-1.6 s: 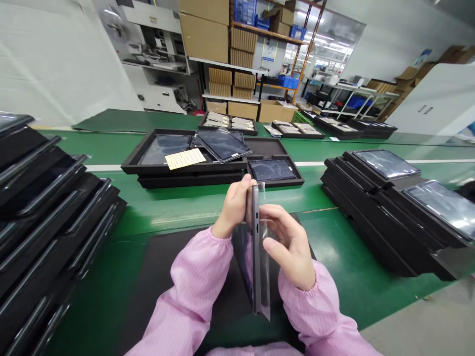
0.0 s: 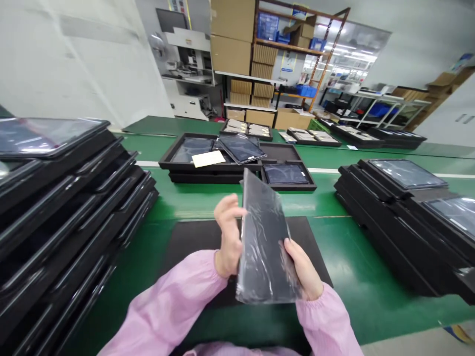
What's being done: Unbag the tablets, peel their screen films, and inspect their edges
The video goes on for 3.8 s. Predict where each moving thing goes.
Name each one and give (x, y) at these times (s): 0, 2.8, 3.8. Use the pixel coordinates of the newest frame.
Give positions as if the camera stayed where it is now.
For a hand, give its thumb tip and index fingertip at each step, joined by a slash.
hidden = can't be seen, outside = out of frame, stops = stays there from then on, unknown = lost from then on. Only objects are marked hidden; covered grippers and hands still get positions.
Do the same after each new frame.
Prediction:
dark tablet in clear plastic: (266, 242) (277, 249) (232, 265)
left hand: (241, 241)/(247, 214) (243, 279)/(249, 260) (213, 267)/(217, 261)
right hand: (281, 235)/(269, 239) (292, 260)/(286, 252) (271, 231)/(274, 214)

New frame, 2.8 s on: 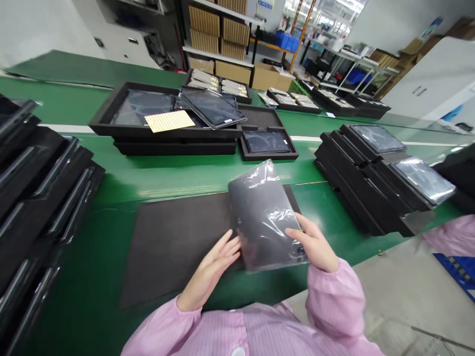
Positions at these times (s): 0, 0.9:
dark tablet in clear plastic: (266, 220) (218, 240)
left hand: (232, 252)/(235, 232) (196, 247)/(200, 238)
right hand: (282, 228)/(275, 221) (258, 202)/(259, 185)

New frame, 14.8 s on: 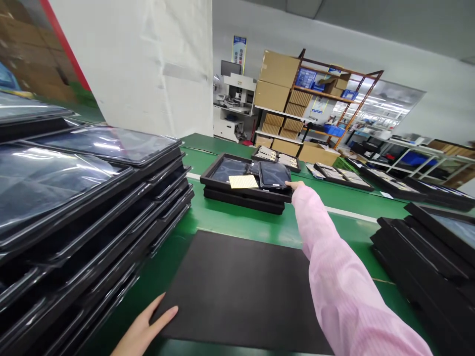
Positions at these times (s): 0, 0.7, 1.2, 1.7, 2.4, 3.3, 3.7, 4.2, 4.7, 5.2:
dark tablet in clear plastic: (275, 176) (239, 267) (207, 286) (229, 280) (255, 283) (276, 308) (273, 307) (279, 317) (277, 322) (277, 322)
left hand: (173, 304)/(172, 289) (170, 306)/(167, 287) (191, 295)/(192, 291) (201, 293)/(212, 286) (246, 326)/(258, 282) (261, 316)/(274, 282) (258, 320)/(257, 260) (284, 312)/(290, 286) (281, 278)/(291, 313) (279, 311)/(293, 310)
right hand: (286, 170)/(289, 171) (262, 307)/(255, 290) (223, 325)/(239, 319) (253, 304)/(248, 309) (285, 344)/(281, 346) outside (308, 355)/outside outside outside outside

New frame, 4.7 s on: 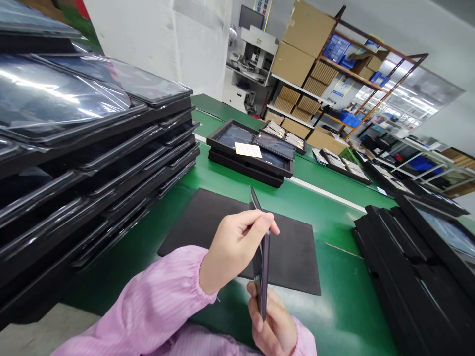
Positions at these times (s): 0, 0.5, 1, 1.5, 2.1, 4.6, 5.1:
dark tablet in clear plastic: (261, 251) (262, 251) (259, 254) (259, 254) (256, 255) (254, 259) (257, 257)
left hand: (273, 215)/(275, 241) (266, 237)/(277, 240) (261, 221)/(274, 247) (260, 242)/(274, 253) (257, 219)/(274, 230) (251, 246)/(259, 268) (256, 266)/(269, 269)
right hand: (262, 294)/(251, 305) (264, 293)/(253, 301) (260, 298)/(247, 308) (258, 297)/(245, 308) (260, 297)/(249, 308) (252, 306)/(234, 314) (252, 306)/(231, 316)

